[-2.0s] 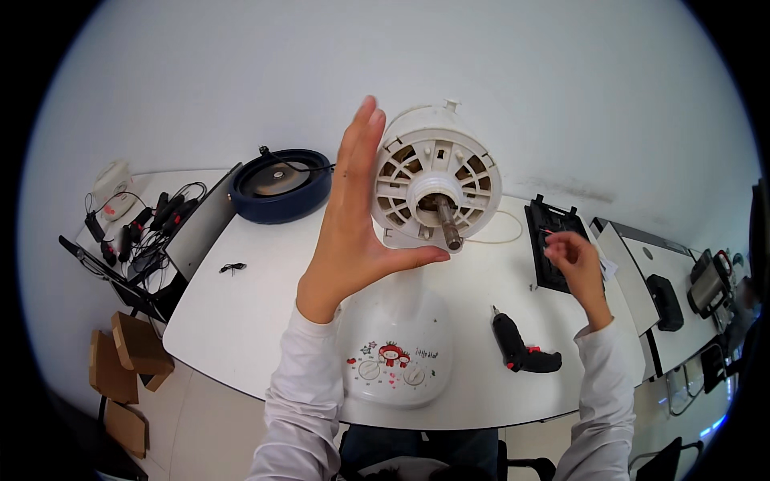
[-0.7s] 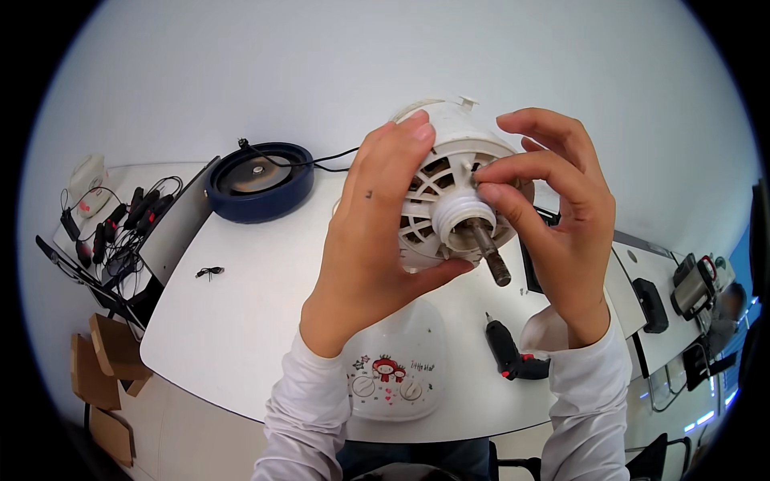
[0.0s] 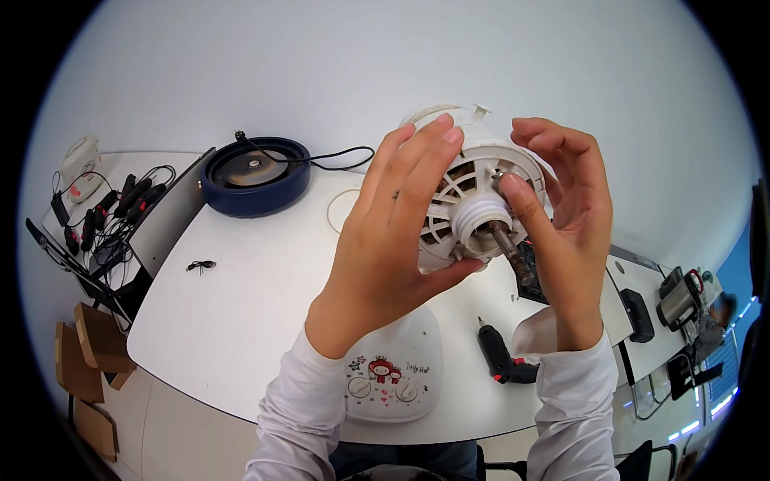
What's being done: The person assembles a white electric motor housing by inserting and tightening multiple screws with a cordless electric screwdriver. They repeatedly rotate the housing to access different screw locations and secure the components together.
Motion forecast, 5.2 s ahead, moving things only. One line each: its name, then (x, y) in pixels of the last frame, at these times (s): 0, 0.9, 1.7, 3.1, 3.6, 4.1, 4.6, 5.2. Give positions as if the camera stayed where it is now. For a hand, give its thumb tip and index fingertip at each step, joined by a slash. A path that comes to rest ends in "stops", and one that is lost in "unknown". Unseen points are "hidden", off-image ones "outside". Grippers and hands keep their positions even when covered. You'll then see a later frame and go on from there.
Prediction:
black and red cordless screwdriver: (497, 356) (497, 356) (497, 356) (618, 301) (586, 293) (585, 290) (599, 277) (607, 260)
left hand: (470, 255)/(464, 134) (472, 262)/(472, 139) (473, 254)/(459, 133) (455, 286)/(421, 125) (465, 276)/(439, 142) (466, 274)/(443, 140) (467, 280)/(398, 134) (472, 272)/(401, 134)
right hand: (506, 179)/(522, 146) (507, 169)/(491, 123) (534, 173)/(497, 126) (585, 374)/(584, 324) (563, 388)/(577, 327) (559, 384)/(572, 329) (579, 378)/(611, 306) (607, 377)/(638, 276)

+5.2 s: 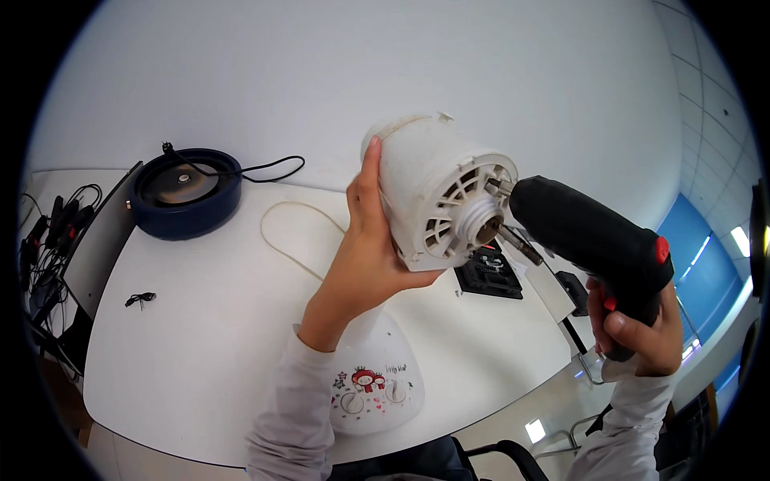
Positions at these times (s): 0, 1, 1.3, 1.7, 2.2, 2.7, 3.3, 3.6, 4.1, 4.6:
white fan motor housing: (440, 192) (442, 191) (443, 191) (442, 189) (443, 188) (442, 187) (442, 187) (441, 186) (454, 182) (453, 174)
left hand: (447, 269)/(374, 139) (455, 264)/(393, 140) (454, 263)/(390, 139) (457, 259)/(388, 147) (456, 261)/(392, 147) (451, 259)/(400, 141) (456, 252)/(404, 140) (433, 230)/(406, 141) (443, 254)/(464, 179) (464, 241)/(480, 221)
right hand: (602, 327)/(599, 251) (592, 337)/(592, 260) (591, 331)/(599, 253) (591, 324)/(598, 247) (584, 327)/(589, 252) (583, 324)/(583, 255) (593, 316)/(587, 247) (602, 310)/(586, 248) (589, 319)/(577, 253) (565, 329)/(558, 287)

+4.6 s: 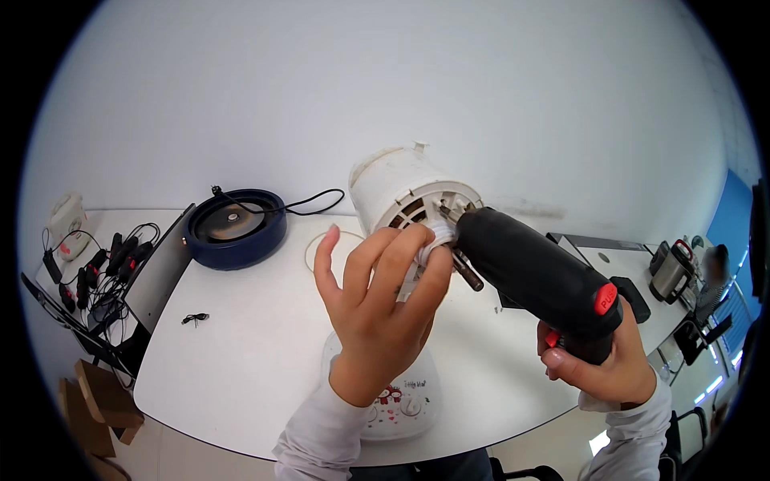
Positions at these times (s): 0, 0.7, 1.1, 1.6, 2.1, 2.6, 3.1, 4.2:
black and red cordless screwdriver: (539, 274) (529, 284) (528, 281) (524, 281) (525, 288) (530, 286) (538, 272) (573, 297)
left hand: (437, 266)/(442, 247) (412, 259)/(440, 239) (405, 267)/(440, 236) (403, 271)/(439, 239) (430, 269)/(441, 246) (432, 268)/(444, 248) (423, 273)/(448, 249) (423, 258)/(430, 243)
right hand: (542, 359)/(545, 310) (538, 366)/(540, 319) (532, 362)/(534, 317) (528, 362)/(529, 318) (523, 373)/(533, 327) (528, 370)/(535, 320) (541, 355)/(538, 293) (561, 374)/(557, 309)

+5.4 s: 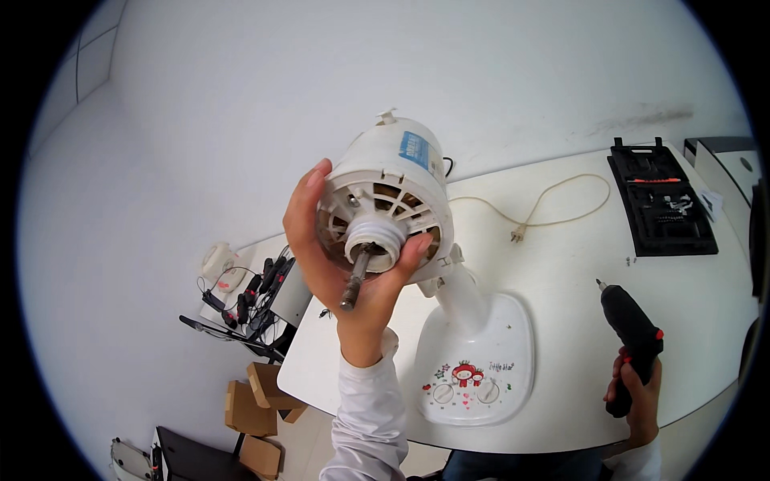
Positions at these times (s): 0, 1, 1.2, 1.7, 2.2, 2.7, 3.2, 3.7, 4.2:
white fan motor housing: (387, 201) (387, 200) (388, 201) (379, 210) (378, 220) (372, 220) stops
black and red cordless screwdriver: (633, 331) (645, 345) (642, 342) (613, 331) (602, 334) (542, 402) stops
left hand: (439, 238)/(309, 177) (386, 247)/(269, 202) (393, 236)/(272, 196) (411, 250)/(343, 198) (413, 280)/(342, 217) (412, 241)/(387, 196) (412, 237)/(385, 192) (420, 247)/(391, 201) (420, 241)/(394, 196)
right hand: (625, 364)/(624, 349) (637, 390)/(638, 384) (634, 388)/(636, 383) (606, 369)/(625, 340) (597, 364)/(618, 320) (407, 240)/(378, 224) (424, 232)/(389, 227) (421, 240)/(396, 237) (420, 242)/(393, 230)

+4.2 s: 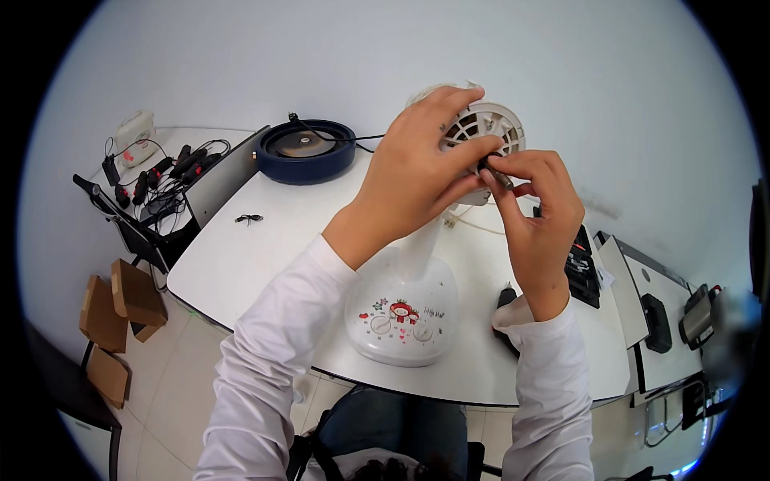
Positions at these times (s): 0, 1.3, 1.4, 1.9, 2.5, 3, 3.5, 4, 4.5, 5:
small silver screw: hidden (483, 122) (482, 121) (480, 123) hidden hidden hidden (496, 103) (493, 108) (491, 100)
left hand: (478, 177)/(502, 141) (469, 180)/(483, 143) (469, 179)/(481, 144) (472, 179)/(476, 148) (472, 179)/(476, 148) (473, 180)/(477, 151) (470, 176)/(473, 146) (461, 178)/(472, 148) (455, 181)/(468, 151) (461, 123)/(443, 72)
right hand: (495, 176)/(497, 159) (501, 131)/(501, 125) (497, 130)/(498, 124) (497, 124)/(502, 124) (492, 123)/(497, 123) (495, 128)/(499, 121) (502, 114)/(507, 110) (503, 103)/(499, 102) (504, 112)/(499, 110) (501, 101)/(496, 104)

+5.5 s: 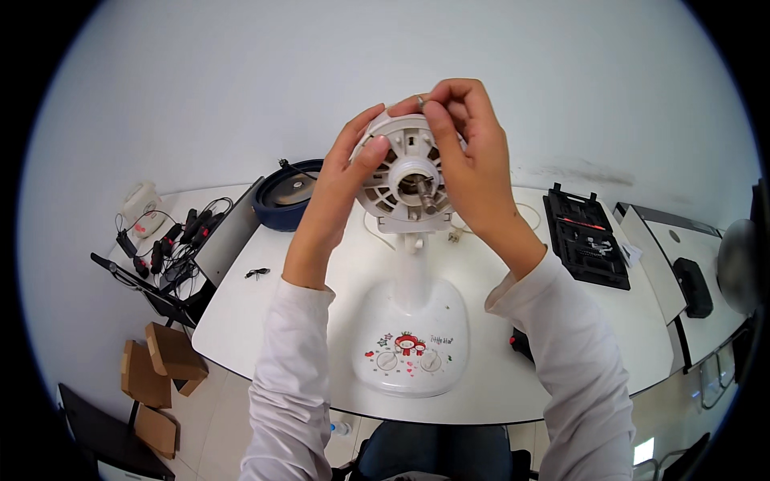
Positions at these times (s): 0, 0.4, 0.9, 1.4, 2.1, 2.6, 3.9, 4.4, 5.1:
small silver screw: (421, 102) (426, 109) (419, 102) (423, 98) (427, 142) (416, 140) (413, 137) stops
left hand: (382, 135)/(384, 107) (420, 229)/(434, 184) (421, 208)/(438, 192) (430, 208)/(440, 192) (443, 214)/(448, 194) (442, 206)/(449, 195) (452, 203)/(460, 186) (444, 201)/(451, 186) (419, 189)/(435, 173)
right hand: (432, 104)/(431, 101) (433, 111)/(438, 105) (425, 100)/(435, 95) (433, 98)/(432, 92) (448, 143)/(447, 137) (438, 133)/(440, 130) (430, 129)/(411, 111) (433, 117)/(413, 106) (542, 301)/(536, 260)

